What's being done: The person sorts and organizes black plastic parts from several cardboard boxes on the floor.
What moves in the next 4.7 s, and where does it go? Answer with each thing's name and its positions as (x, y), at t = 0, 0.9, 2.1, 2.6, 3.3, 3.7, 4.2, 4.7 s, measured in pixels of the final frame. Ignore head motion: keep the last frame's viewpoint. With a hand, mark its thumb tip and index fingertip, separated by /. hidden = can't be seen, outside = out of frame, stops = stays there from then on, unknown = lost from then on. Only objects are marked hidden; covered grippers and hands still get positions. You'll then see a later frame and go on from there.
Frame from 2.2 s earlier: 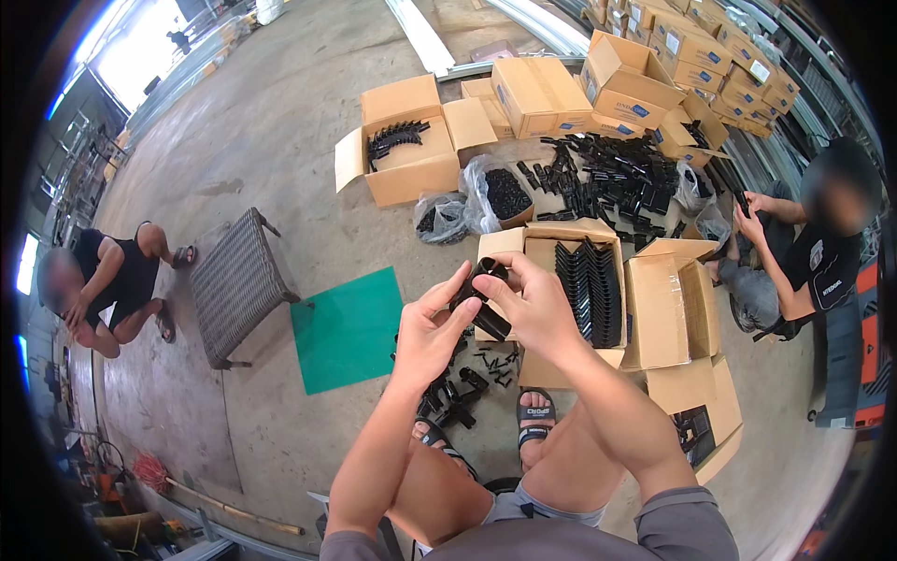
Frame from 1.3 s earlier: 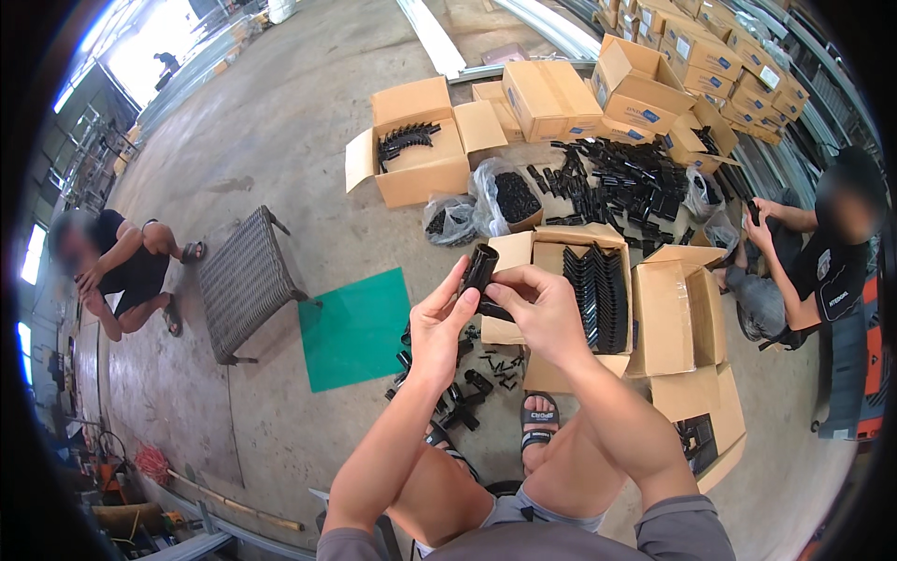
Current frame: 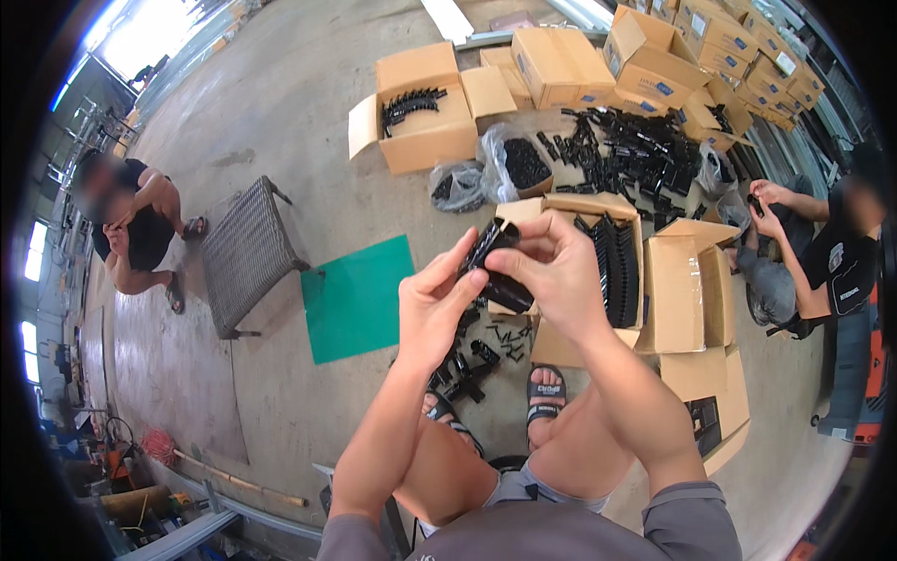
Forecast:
black L-shaped pipe joint: (493, 261) (479, 244) (478, 243) (400, 269) hidden hidden hidden hidden
black pipe joint half-shell: hidden hidden hidden hidden hidden (576, 300) (467, 258) (439, 266)
left hand: (485, 273)/(472, 231) (474, 253)/(459, 221) (475, 254)/(459, 220) (400, 273)/(397, 260) (401, 322)/(395, 311) (493, 303)/(490, 283) (474, 259)/(479, 257) (421, 264)/(441, 253)
right hand: (495, 254)/(510, 236) (499, 253)/(499, 245) (496, 249)/(493, 251) (536, 233)/(527, 230) (574, 310)/(583, 306) (575, 296)/(580, 297) (556, 257)/(558, 254) (568, 239)/(570, 236)

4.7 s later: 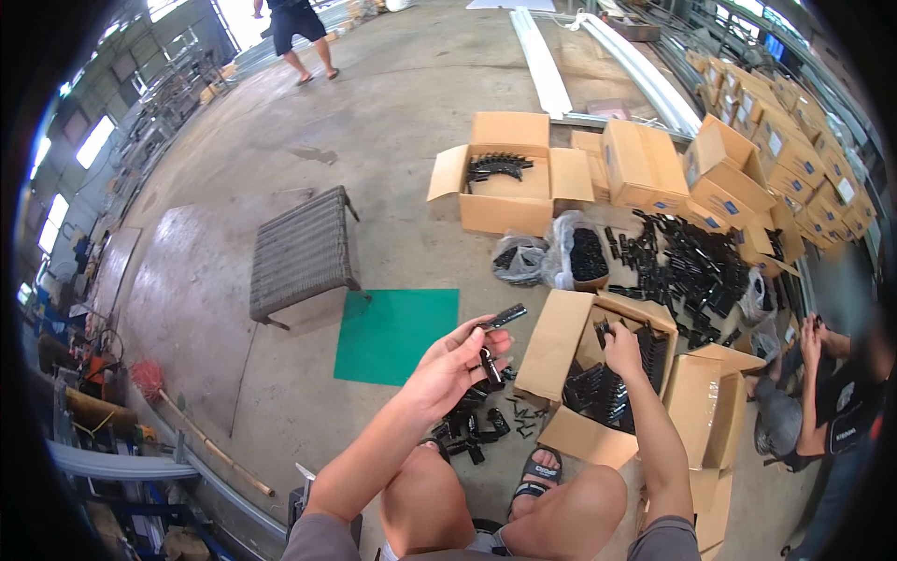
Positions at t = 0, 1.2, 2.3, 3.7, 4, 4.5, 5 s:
black pipe joint half-shell: (492, 334) (517, 332) (522, 340) (434, 355) (415, 362) (442, 367) (453, 355)
black pipe joint half-shell: (603, 332) (528, 354) (564, 341) (443, 366) (422, 371) (448, 377) (461, 366)
small black bolt: hidden hidden hidden hidden hidden (533, 405) (492, 389)
left hand: (478, 328)/(497, 321) (509, 349)/(516, 319) (514, 348)/(515, 321) (436, 352)/(424, 320) (422, 360)/(409, 326) (442, 356)/(439, 324) (446, 329)/(438, 308)
right hand: (607, 334)/(610, 332) (523, 381)/(521, 348) (569, 357)/(579, 344) (544, 396)/(550, 397) (526, 418)/(525, 414) (529, 414)/(534, 408) (483, 411)/(493, 395)

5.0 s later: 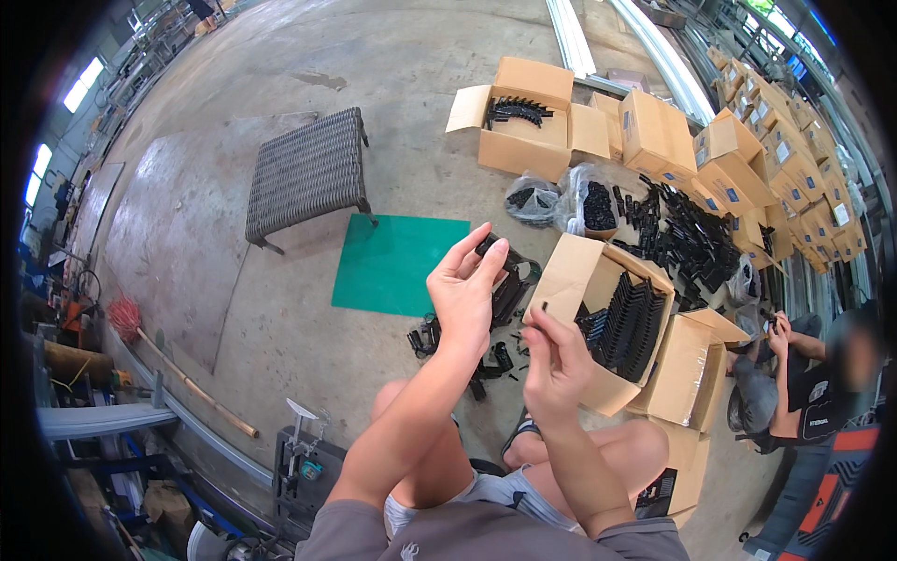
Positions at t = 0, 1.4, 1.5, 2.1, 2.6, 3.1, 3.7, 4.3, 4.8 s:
black pipe joint half-shell: (502, 272) (553, 334) (554, 335) (569, 331) (573, 331) (560, 332) (585, 317) (576, 322) (590, 307)
black pipe joint half-shell: (509, 283) (557, 346) (558, 346) (571, 341) (575, 339) (563, 341) (589, 328) (580, 331) (592, 314)
small black bolt: (544, 306) (578, 328) (576, 325) hidden hidden hidden hidden hidden hidden
left hand: (501, 243)/(488, 225) (555, 323)/(562, 289) (558, 322)/(564, 289) (576, 311)/(573, 287) (579, 308)/(570, 289) (552, 294)/(546, 287) (574, 296)/(588, 299) (567, 308)/(570, 299) (578, 314)/(578, 295)
right hand: (532, 328)/(545, 312) (583, 336)/(585, 321) (583, 335)/(585, 320) (595, 320)/(593, 311) (595, 315)/(587, 308) (574, 333)/(562, 320) (594, 312)/(585, 295) (580, 291)/(577, 291) (595, 298)/(594, 295)

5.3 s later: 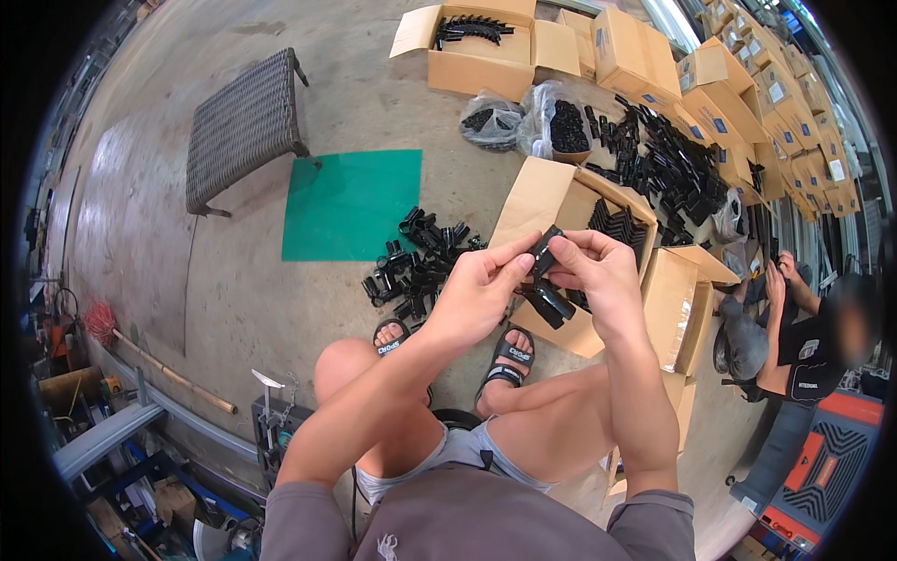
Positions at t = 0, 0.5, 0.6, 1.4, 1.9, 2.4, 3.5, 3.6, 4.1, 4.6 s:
black pipe joint half-shell: (544, 273) (534, 280) (531, 281) (528, 287) (497, 284) (505, 290) (380, 219) (387, 218) (385, 211) (470, 249)
black pipe joint half-shell: (547, 288) (538, 293) (535, 294) (530, 300) (501, 295) (508, 301) (386, 226) (393, 225) (392, 219) (478, 260)
small black nut: hidden hidden hidden hidden hidden hidden hidden hidden (464, 212) (528, 237)
left hand: (531, 258)/(539, 235) (523, 259)/(531, 237) (521, 260)/(529, 239) (518, 265)/(524, 244) (490, 261)/(487, 251) (492, 265)/(492, 258) (354, 211)/(366, 199) (360, 208)/(371, 197) (359, 200)/(373, 187) (445, 238)/(445, 212)
right hand: (556, 238)/(554, 240) (541, 237)/(546, 237) (538, 238)/(544, 239) (535, 246)/(541, 247) (506, 238)/(506, 251) (506, 244)/(513, 251) (481, 243)/(483, 243) (480, 245)/(482, 245) (469, 212)/(470, 209) (530, 245)/(524, 223)

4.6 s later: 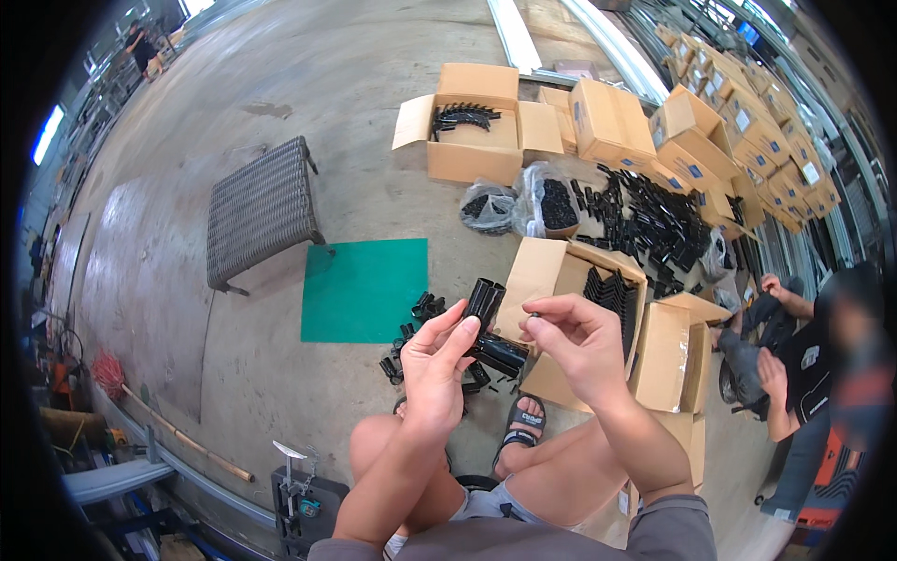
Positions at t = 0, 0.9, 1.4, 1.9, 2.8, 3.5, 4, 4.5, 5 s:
black pipe joint half-shell: (485, 330) (493, 327) (490, 324) (489, 322) (489, 321) (490, 321) (498, 333) (508, 341) (522, 330)
black pipe joint half-shell: (492, 338) (499, 334) (496, 331) (496, 327) (496, 326) (497, 325) (502, 340) (510, 351) (523, 338)
small black nut: (531, 316) (509, 331) (507, 327) hidden hidden hidden hidden hidden hidden
left hand: (464, 322)/(462, 300) (482, 334)/(471, 308) stops
right hand: (533, 322)/(528, 305) (517, 339)/(519, 328) (514, 338)/(512, 329) (511, 337)/(508, 334) (512, 336)/(509, 330) (513, 332)/(512, 327) (524, 319)/(516, 310) (522, 334)/(519, 316) (540, 322)/(544, 308)

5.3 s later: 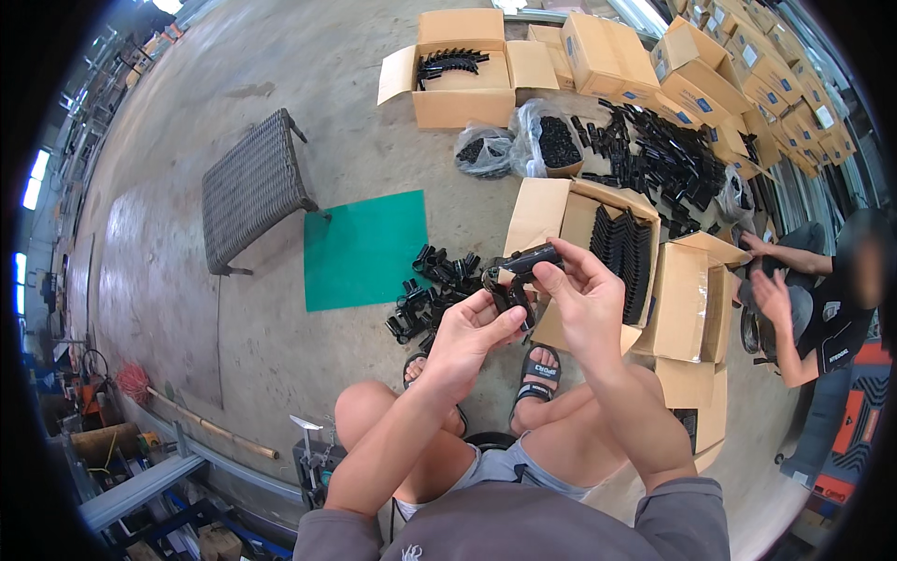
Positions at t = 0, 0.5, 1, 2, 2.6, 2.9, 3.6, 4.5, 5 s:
black pipe joint half-shell: (514, 271) (503, 270) (446, 261) (473, 312) (480, 327) (478, 327) (467, 296) (454, 300) (456, 299)
black pipe joint half-shell: (517, 279) (506, 277) (451, 269) (480, 317) (488, 332) (488, 331) (475, 301) (462, 304) (462, 306)
left hand: (520, 308)/(520, 290) (509, 304)/(512, 289) (455, 298)/(447, 271) (472, 330)/(459, 303) (488, 345)/(479, 316) (484, 345)/(474, 316) (464, 296)/(454, 276) (439, 280)/(447, 283) (435, 278)/(450, 286)
right hand: (539, 265)/(548, 240) (531, 270)/(544, 232) (526, 309)/(527, 308) (511, 280)/(501, 272) (492, 316)/(475, 311) (482, 317)/(478, 314) (467, 281)/(467, 276) (457, 267)/(459, 266) (464, 269)/(461, 271)

